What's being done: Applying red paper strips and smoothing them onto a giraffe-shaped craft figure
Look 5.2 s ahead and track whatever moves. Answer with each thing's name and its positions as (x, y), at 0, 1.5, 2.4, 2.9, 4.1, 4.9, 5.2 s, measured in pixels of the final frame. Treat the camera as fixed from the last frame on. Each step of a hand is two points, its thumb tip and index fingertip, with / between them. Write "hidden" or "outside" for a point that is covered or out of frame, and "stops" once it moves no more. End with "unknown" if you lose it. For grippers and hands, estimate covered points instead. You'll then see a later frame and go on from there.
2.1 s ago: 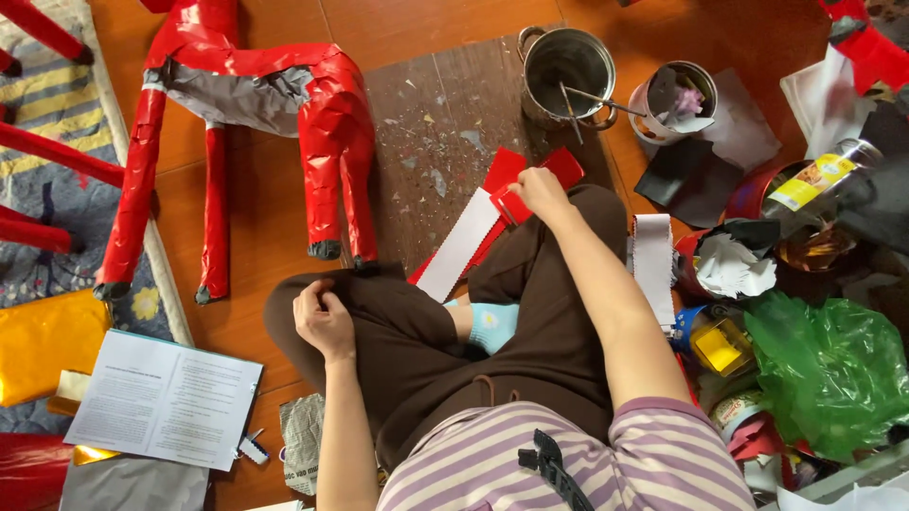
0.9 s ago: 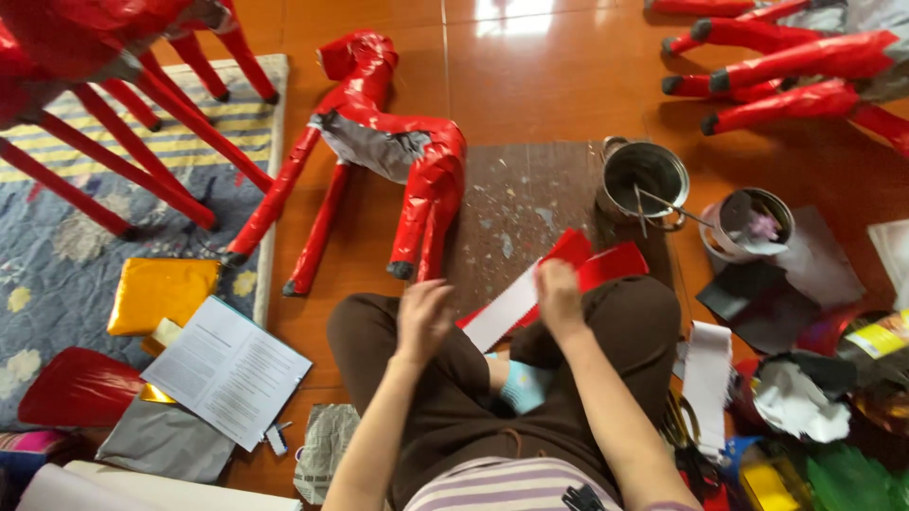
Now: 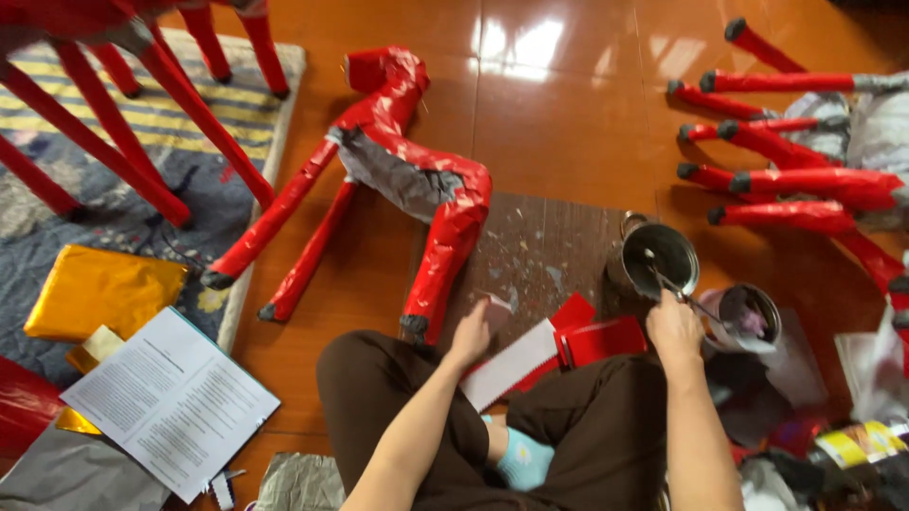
red paper-covered giraffe figure: (412, 177) (412, 177) (412, 177) (412, 177) (412, 177) (428, 179) (475, 138)
red paper strip with white back: (493, 312) (491, 323) (496, 315) (495, 317) (506, 307) (539, 380) (557, 388)
thin glue stick applicator: (659, 278) (510, 332) (531, 382) (519, 306) (668, 283) (702, 288) (702, 288)
left hand: (484, 325)/(488, 303) (484, 342)/(479, 341) (488, 338)/(478, 332) (489, 340)/(475, 331) (495, 332)/(498, 331) (452, 273)/(433, 224) (462, 209)/(439, 149)
right hand: (656, 310)/(658, 300) (534, 378)/(525, 356) (542, 421)/(531, 403) (530, 350)/(523, 329) (662, 318)/(660, 306) (576, 377)/(576, 373) (592, 396)/(590, 390)

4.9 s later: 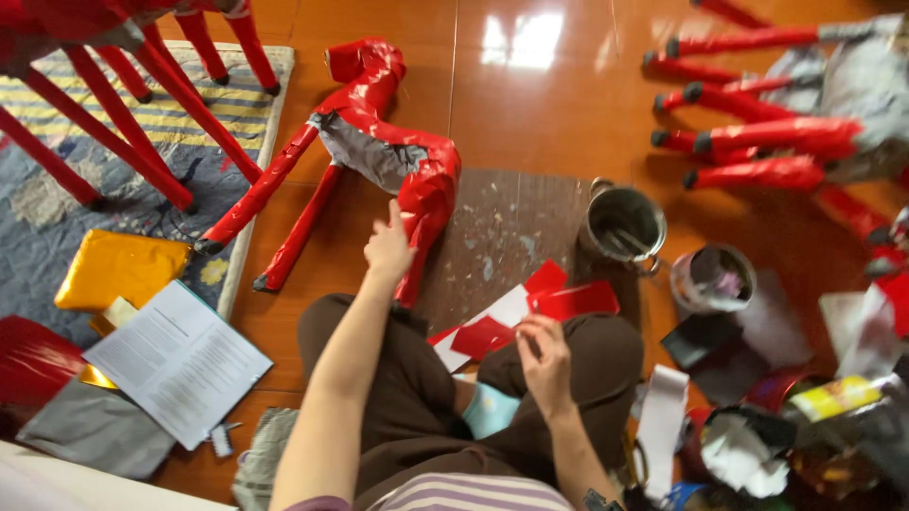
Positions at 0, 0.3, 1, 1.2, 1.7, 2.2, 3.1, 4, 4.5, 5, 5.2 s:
red paper-covered giraffe figure: (384, 153) (407, 99) (484, 124) (486, 123) (474, 114) (484, 115) (496, 120) (490, 126) (483, 112) (483, 112) (455, 98)
red paper strip with white back: (483, 338) (496, 342) (490, 397) (493, 323) (484, 151) (495, 178) (496, 174) (482, 166) (475, 152) (480, 152) (454, 136)
left hand: (415, 248)/(396, 200) (402, 172)/(382, 117) (464, 234)/(425, 201) (465, 238)/(428, 204) (468, 175)/(451, 131) (479, 157)/(476, 120) (491, 188)/(457, 119) (452, 236)/(427, 210) (446, 226)/(435, 213) (446, 227)/(437, 214) (422, 212)/(420, 204)
right hand: (518, 334)/(518, 331) (529, 350)/(527, 343) (516, 358)/(513, 364) (517, 275)/(515, 280) (497, 124)/(504, 121) (505, 122)/(516, 118) (477, 280)/(473, 271) (497, 185)/(503, 174) (490, 172)/(494, 158) (483, 167)/(490, 155) (467, 155)/(472, 147)

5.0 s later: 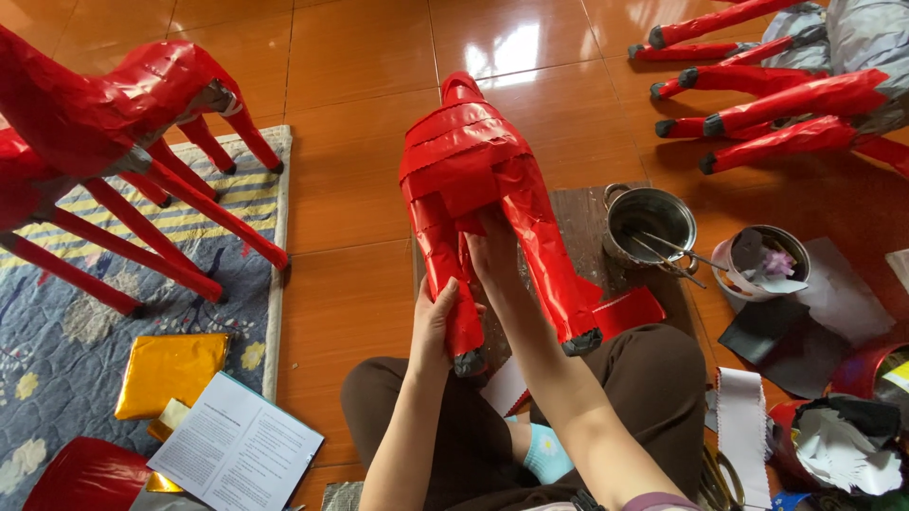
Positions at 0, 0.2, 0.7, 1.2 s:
red paper-covered giraffe figure: (463, 156) (433, 149) (387, 180) (385, 186)
red paper strip with white back: (469, 194) (440, 185) (383, 208) (374, 217)
left hand: (448, 279)/(439, 266) (422, 269)/(420, 259) (381, 278)/(409, 274) (370, 283)/(401, 272)
right hand: (475, 209)/(480, 195) (456, 200)/(460, 191) (388, 186)/(392, 203) (391, 209)/(379, 214)

